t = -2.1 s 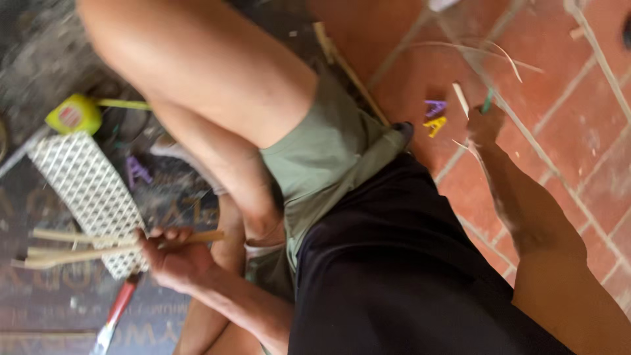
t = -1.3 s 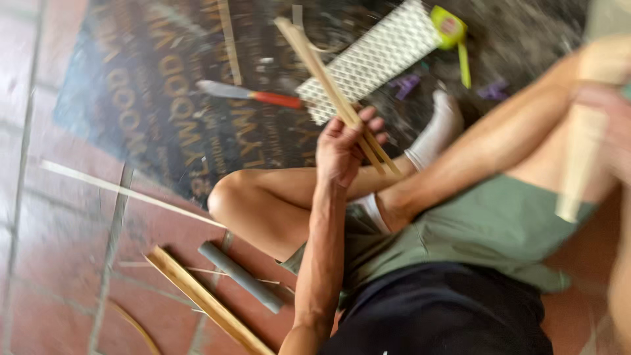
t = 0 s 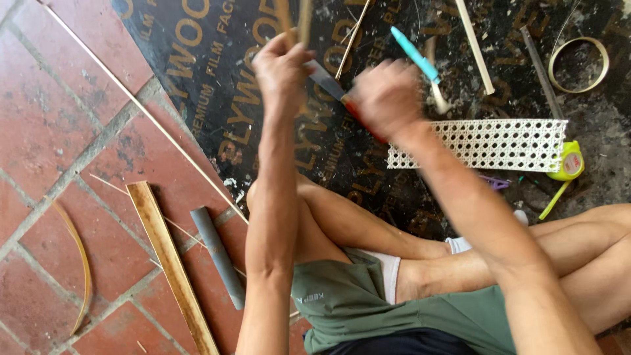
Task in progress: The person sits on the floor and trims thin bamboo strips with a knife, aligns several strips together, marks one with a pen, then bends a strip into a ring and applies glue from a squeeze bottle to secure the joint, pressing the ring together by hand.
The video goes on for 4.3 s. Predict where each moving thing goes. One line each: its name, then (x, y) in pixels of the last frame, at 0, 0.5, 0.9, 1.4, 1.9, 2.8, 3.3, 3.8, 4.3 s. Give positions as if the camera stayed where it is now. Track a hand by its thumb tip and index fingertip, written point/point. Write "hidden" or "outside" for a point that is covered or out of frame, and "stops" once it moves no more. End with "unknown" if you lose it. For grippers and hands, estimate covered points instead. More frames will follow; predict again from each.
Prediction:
red-handled knife: (345, 99) (336, 53) (353, 52) (330, 14) (428, 194) (559, 268) (561, 332) (534, 325) (510, 329)
slightly curved pale bamboo strip: (305, 22) (265, 18) (280, 22) (264, 26) (267, 45) (263, 56) stops
curved brown-backed bamboo strip: (284, 18) (240, 16) (262, 18) (241, 14) (264, 30) (308, 62) stops
thin tan bamboo strip: (353, 37) (353, 37) (353, 37) (331, 28) (308, 19) (494, 193) (502, 213) (455, 230) (466, 239)
left hand: (303, 45)/(305, 37) (261, 58)/(260, 52) (276, 57)/(277, 49) (254, 51)/(252, 46) (286, 52)/(287, 55) (498, 198)/(494, 191) (511, 220)/(518, 206) (491, 229)/(504, 227) (464, 230)/(470, 231)
right hand: (370, 80)/(374, 88) (337, 54)/(338, 56) (335, 44)/(352, 42) outside (421, 171)/(409, 158) (553, 228)/(550, 180) (590, 285)/(531, 232) (551, 280)/(506, 236) (544, 284)/(492, 254)

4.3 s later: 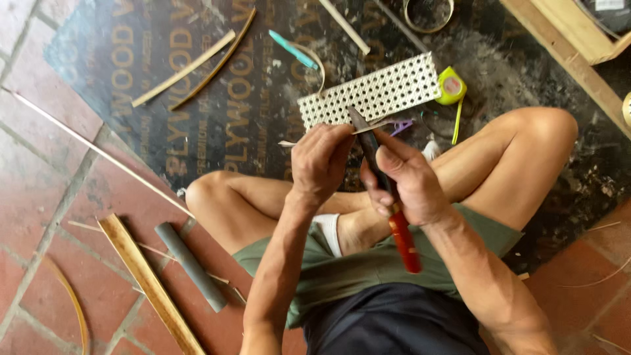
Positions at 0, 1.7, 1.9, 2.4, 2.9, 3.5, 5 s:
red-handled knife: (385, 189) (326, 6) (343, 87) (341, 80) (380, 131) (385, 159) (376, 161)
curved brown-backed bamboo strip: (219, 65) (219, 65) (219, 65) (268, 64) (332, 96) (318, 120) (335, 106)
thin tan bamboo strip: (340, 134) (271, 82) stops
left hand: (349, 135)/(347, 131) (261, 116)/(250, 114) (227, 70)/(215, 64) (251, 95)/(256, 102) (339, 88)/(348, 86) (349, 107)/(348, 97) (348, 111)/(347, 100)
right hand: (395, 140)/(371, 144) outside (323, 44)/(314, 57) (340, 34)/(320, 18) (388, 85)/(355, 79) (392, 114)/(363, 113) (377, 122)/(352, 102)

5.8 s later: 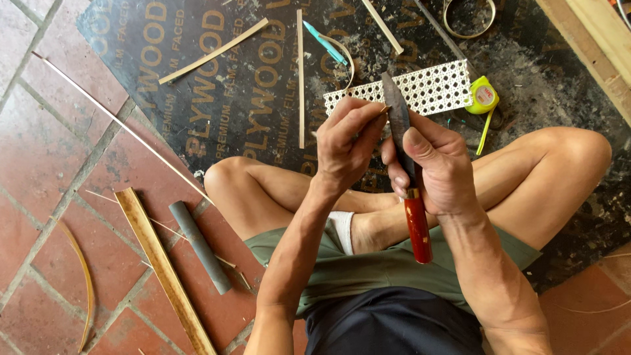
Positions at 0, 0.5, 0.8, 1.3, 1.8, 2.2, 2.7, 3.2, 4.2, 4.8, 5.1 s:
red-handled knife: (408, 173) (415, 178) (413, 178) (392, 155) (392, 63) (404, 157) (377, 160) stops
curved brown-backed bamboo strip: (360, 118) (392, 98) (407, 69) (308, 57) (260, 63) (263, 64) (420, 151) (371, 129) (355, 120) (333, 82) (325, 69)
woven cane cylinder cup: hidden hidden hidden hidden hidden outside outside outside (587, 69) (549, 44) (530, 49)
left hand: (381, 117)/(382, 106) (366, 122)/(366, 116) (357, 125)/(355, 119) (327, 126)/(334, 123) (307, 123)/(312, 122) (305, 136)/(308, 133) (343, 182)/(344, 183) (309, 158)/(312, 160) (309, 147)/(314, 149) (351, 142)/(351, 133) (350, 145)/(353, 141)
right hand: (417, 132)/(393, 119) (405, 124)/(392, 137) (405, 122)/(378, 106) (375, 111)/(363, 117) (332, 51)/(330, 33) (354, 168)/(352, 150) (493, 108)/(484, 105) outside outside (581, 44)/(577, 45) (566, 45)/(561, 47)

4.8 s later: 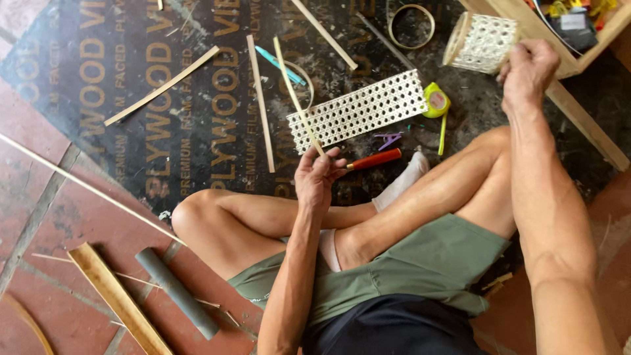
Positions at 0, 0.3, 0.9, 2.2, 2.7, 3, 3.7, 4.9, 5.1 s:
curved brown-backed bamboo strip: (297, 101) (287, 89) (301, 85) (312, 84) (326, 75) (444, 148) (404, 166) (330, 150) (292, 147)
woven cane cylinder cup: (482, 43) (467, 49) (466, 48) (487, 40) (476, 67) (481, 72) stops
left hand: (323, 156)/(322, 147) (323, 159)/(324, 155) (325, 159)/(328, 154) (329, 160)/(333, 155) (328, 161)/(333, 156) (357, 191)/(361, 186) (308, 194)/(313, 188) (249, 155)/(247, 158) (233, 130)/(236, 130)
right hand: (510, 44)/(507, 45) (498, 45)/(494, 47) (502, 45)/(498, 52) (537, 47)/(537, 54) (501, 64)/(502, 71) (498, 85)/(485, 85) (455, 114)/(443, 101) (400, 141)/(402, 143) (368, 161)/(369, 161)

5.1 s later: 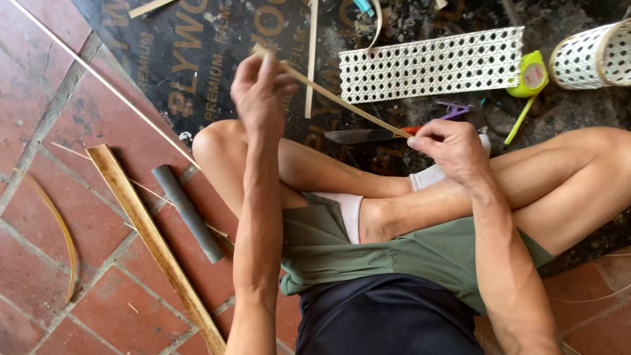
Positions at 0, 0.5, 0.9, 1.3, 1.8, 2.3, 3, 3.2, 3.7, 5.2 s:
red-handled knife: (394, 133) (394, 133) (394, 133) (394, 133) (394, 133) (394, 133) (426, 78) (468, 79) (519, 240) (499, 239)
curved brown-backed bamboo strip: (335, 99) (376, 50) (335, 61) (336, 55) (320, 56) (327, 35) (362, 53) (398, 115) (467, 141) (457, 131)
thin tan bamboo strip: (312, 57) (311, 51) (325, 62) (319, 67) (312, 58) (292, 46) (310, 3) stops
left hand: (271, 61)/(275, 62) (322, 97)/(324, 96) (347, 104)/(349, 105) (337, 95)/(341, 95) (336, 94)/(338, 92) (326, 82)/(329, 80) (323, 145)/(328, 143) (351, 174)/(357, 169) (472, 150)/(483, 134) (416, 143)/(422, 135)
right hand: (417, 137)/(419, 138) (378, 108)/(378, 104) (353, 110)/(353, 111) (354, 110)/(353, 110) (351, 110)/(350, 111) (349, 102)/(347, 102) (423, 47)/(420, 44) (453, 32)/(447, 36) (594, 208)/(542, 114) (507, 186)/(459, 127)

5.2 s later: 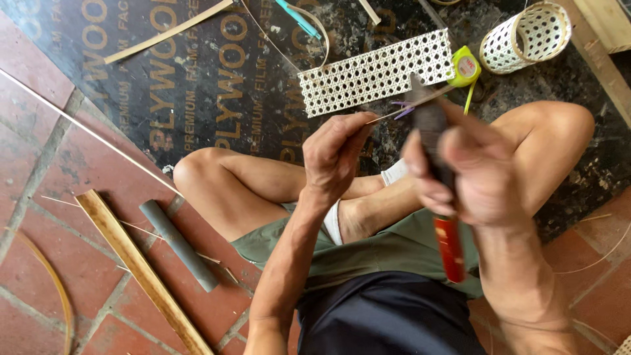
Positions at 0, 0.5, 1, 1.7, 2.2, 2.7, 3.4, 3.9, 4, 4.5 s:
red-handled knife: (439, 182) (416, 175) (385, 172) (343, 134) (343, 140) stops
curved brown-backed bamboo strip: (399, 108) (412, 73) (273, 39) (184, 61) (250, 52) (251, 48) (254, 46) (317, 17) (307, 26) (310, 59)
thin tan bamboo strip: (268, 37) (268, 37) (268, 37) (268, 37) (270, 34) (263, 58) (273, 65) (363, 23) (323, 30) (316, 54)
flat white woven cane panel: (377, 73) (377, 73) (377, 73) (377, 73) (377, 73) (377, 73) outside outside stops
left hand: (369, 127)/(370, 117) (354, 127)/(353, 118) (323, 90)/(315, 87) (177, 43)/(183, 43) (274, 71)/(276, 64) (269, 67)/(272, 63) (272, 65)/(273, 56) (324, 81)/(322, 67) (323, 82)/(321, 67) (328, 95)/(326, 86)
right hand: (433, 135)/(392, 99) (400, 129)/(366, 97) (348, 129)/(333, 111) (307, 143)/(297, 119) (313, 75)/(315, 80) (298, 75)/(296, 69) outside (323, 84)/(318, 72) (324, 87)/(318, 73) (331, 99)/(324, 88)

